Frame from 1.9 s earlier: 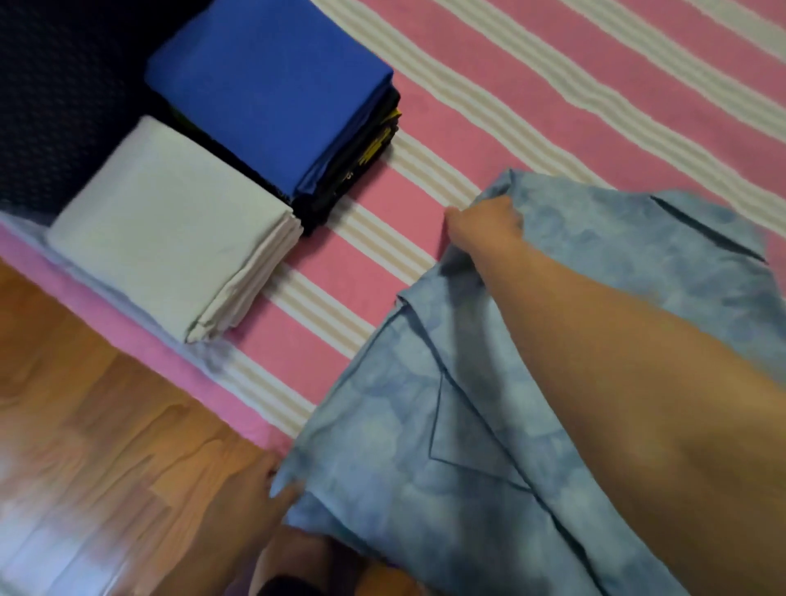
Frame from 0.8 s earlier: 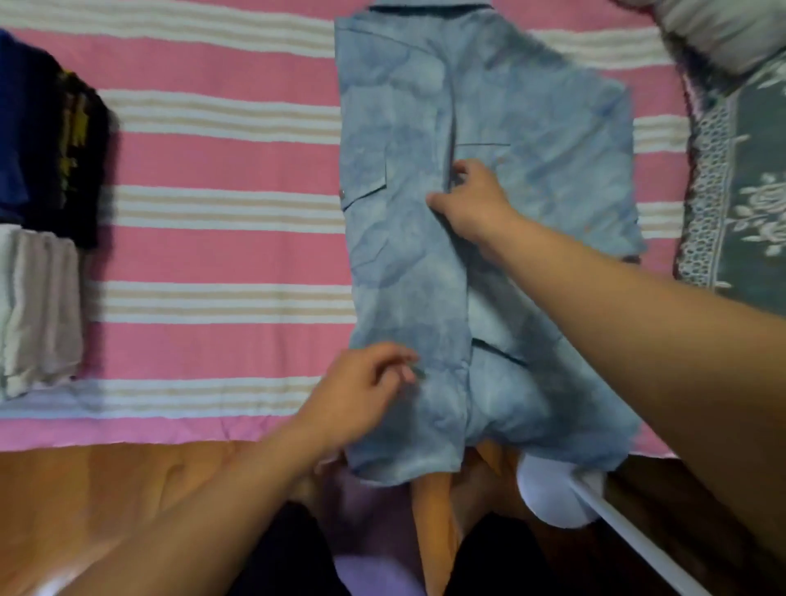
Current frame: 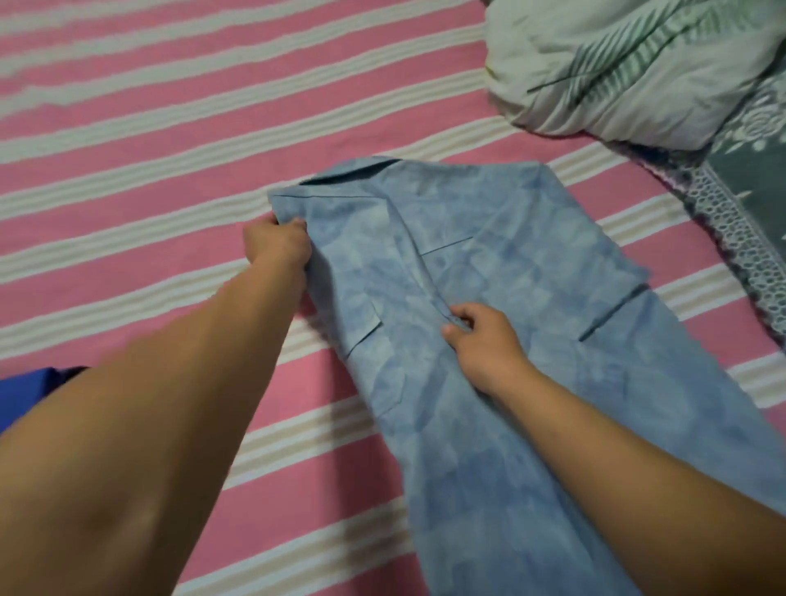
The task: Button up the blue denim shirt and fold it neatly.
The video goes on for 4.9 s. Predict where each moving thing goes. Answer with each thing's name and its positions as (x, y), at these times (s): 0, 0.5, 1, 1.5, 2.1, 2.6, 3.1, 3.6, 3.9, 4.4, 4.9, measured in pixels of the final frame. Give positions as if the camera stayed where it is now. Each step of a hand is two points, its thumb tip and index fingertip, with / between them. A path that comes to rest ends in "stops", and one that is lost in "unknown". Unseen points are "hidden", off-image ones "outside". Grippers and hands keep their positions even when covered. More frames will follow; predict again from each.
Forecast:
light blue denim shirt: (504, 301) (468, 331) (473, 352) (464, 346) (449, 371) (406, 321) (463, 312) (472, 312) (482, 317) (385, 292) (381, 285)
left hand: (302, 221)/(302, 222) (394, 313)/(387, 275) (421, 389)/(404, 343) outside/(510, 562) (389, 354)/(358, 319) (350, 247)/(344, 211) (370, 236)/(349, 205) (413, 221)/(396, 187) (463, 322)/(444, 288) (339, 203)/(344, 204) (309, 220)/(307, 224)
right hand: (443, 325)/(438, 318) (462, 394)/(475, 373) (555, 556)/(567, 558) (658, 486)/(649, 458) (429, 295)/(444, 287) (419, 281)/(420, 278) (505, 331)/(514, 314) (554, 227)/(567, 224) (544, 232)/(548, 227) (417, 294)/(388, 223) (396, 348)/(393, 304)

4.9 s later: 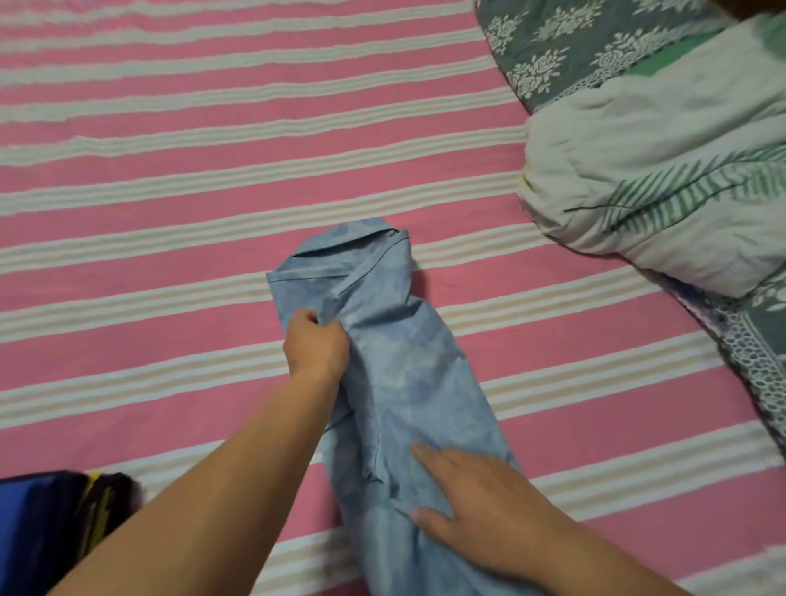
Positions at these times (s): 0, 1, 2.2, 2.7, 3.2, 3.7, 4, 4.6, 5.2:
light blue denim shirt: (399, 412) (395, 378) (396, 403) (432, 491) (429, 534) (428, 492) (427, 482) (440, 495) (430, 484)
left hand: (333, 323)/(330, 329) (347, 322)/(357, 323) (386, 336)/(369, 298) (399, 473)/(357, 445) (378, 482)/(382, 488) outside outside outside outside
right hand: (410, 504)/(409, 435) (415, 236)/(412, 228) (388, 298)/(394, 263) outside outside outside outside outside outside

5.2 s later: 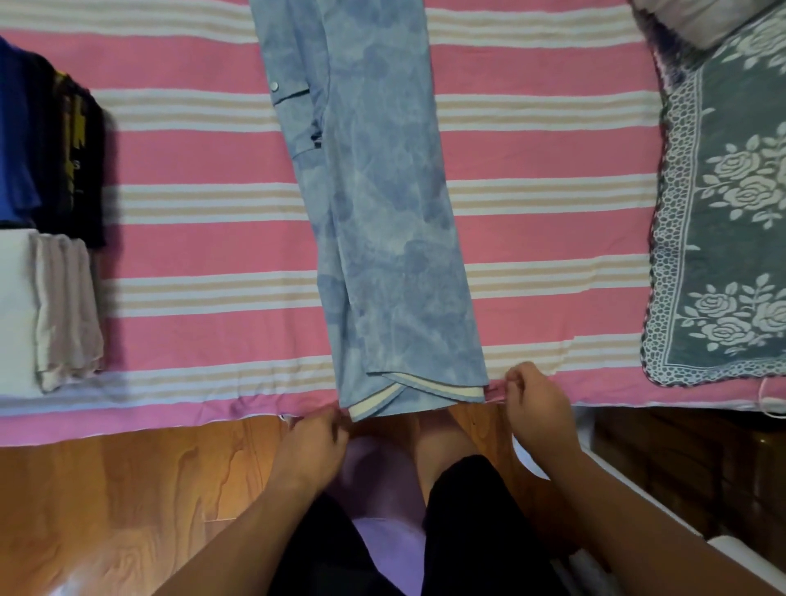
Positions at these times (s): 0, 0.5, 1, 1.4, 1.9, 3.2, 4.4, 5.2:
light blue denim shirt: (375, 166) (372, 165) (373, 165) (367, 167) (349, 80) (350, 76) (373, 174) (365, 130)
left hand: (337, 417)/(338, 425) (378, 412)/(368, 421) (393, 322)/(388, 272) (361, 181)/(355, 132) outside (323, 51)/(300, 8) (358, 376)/(387, 349) (326, 297)/(330, 297)
right hand: (514, 383)/(508, 386) (485, 383)/(489, 386) (386, 244)/(386, 200) (375, 187)/(378, 140) outside outside (467, 355)/(437, 346) (451, 280)/(446, 272)

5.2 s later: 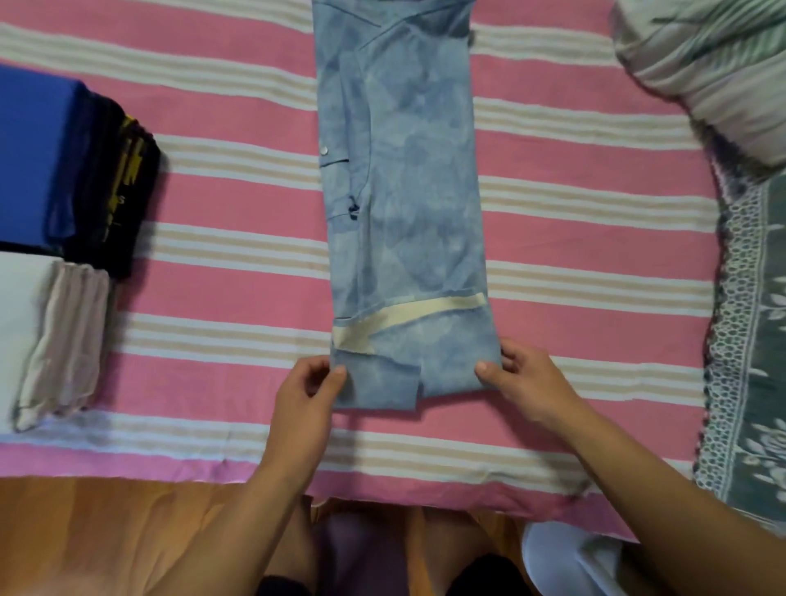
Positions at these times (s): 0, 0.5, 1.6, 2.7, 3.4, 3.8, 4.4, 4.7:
light blue denim shirt: (405, 203) (405, 238) (404, 249) (406, 245) (405, 255) (405, 285) stops
left hand: (337, 367)/(342, 367) (333, 453)/(362, 413) (329, 412)/(327, 427) (330, 461)/(362, 391) (333, 422)/(363, 367) (318, 429)/(354, 398) (325, 349)/(321, 393) (417, 403)/(417, 355)
right hand: (475, 367)/(471, 358) (497, 442)/(466, 418) (482, 385)/(477, 410) (481, 443)/(450, 358) (500, 368)/(456, 340) (492, 419)/(449, 400) (479, 371)/(473, 400) (482, 369)/(472, 396)

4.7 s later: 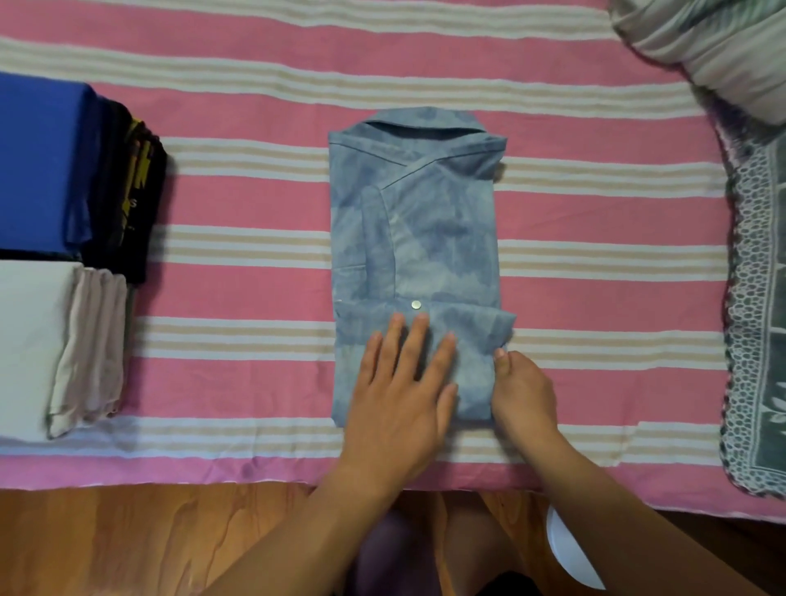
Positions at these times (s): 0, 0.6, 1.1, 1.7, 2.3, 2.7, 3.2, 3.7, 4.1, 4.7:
light blue denim shirt: (418, 270) (415, 257) (417, 269) (415, 261) (417, 266) (414, 252) (425, 271) (416, 354) (424, 346) (415, 360)
left hand: (445, 383)/(440, 336) (441, 351)/(428, 301) (358, 280)/(344, 284) (417, 333)/(410, 287) (393, 192)/(358, 112) (391, 195)/(365, 112) (347, 205)/(329, 188) (322, 440)/(340, 419) (427, 409)/(422, 344) (337, 318)/(323, 328)
right hand: (504, 348)/(496, 375) (441, 334)/(453, 288) (467, 281)/(483, 294) (437, 333)/(452, 287) (445, 174)/(477, 94) (445, 173)/(459, 124) (514, 191)/(505, 170) (499, 414)/(482, 392) (485, 360)/(482, 328) (492, 329)/(501, 321)

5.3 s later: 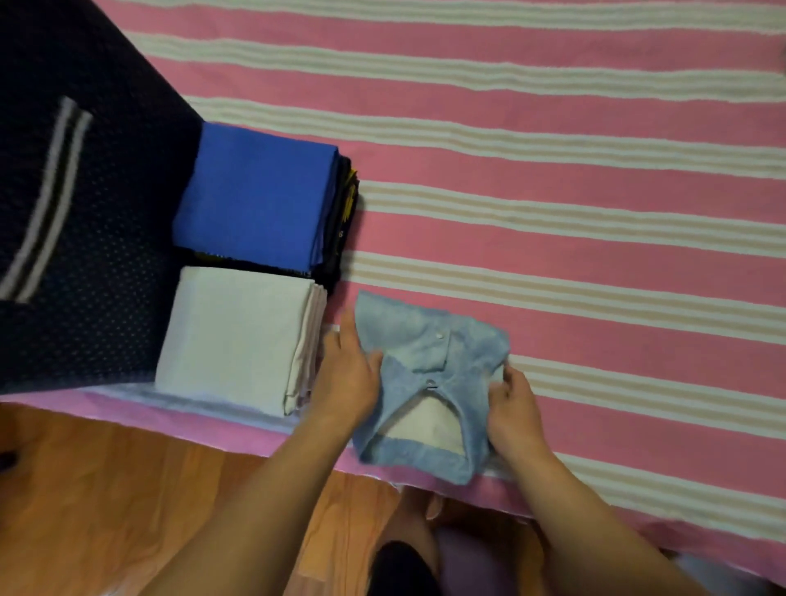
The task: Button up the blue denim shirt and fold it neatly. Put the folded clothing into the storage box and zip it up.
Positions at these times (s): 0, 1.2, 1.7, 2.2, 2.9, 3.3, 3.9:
light blue denim shirt: (427, 379) (422, 385) (410, 391) stops
navy fabric storage box with pale zippered lid: (80, 209) (80, 209) (80, 209) (80, 209) (88, 182) (93, 180) (85, 182)
left hand: (379, 349)/(350, 307) (403, 413)/(384, 361) (63, 496)/(108, 461) outside outside outside outside
right hand: (500, 379)/(498, 365) (481, 365)/(478, 341) (359, 463)/(341, 469) outside outside outside outside

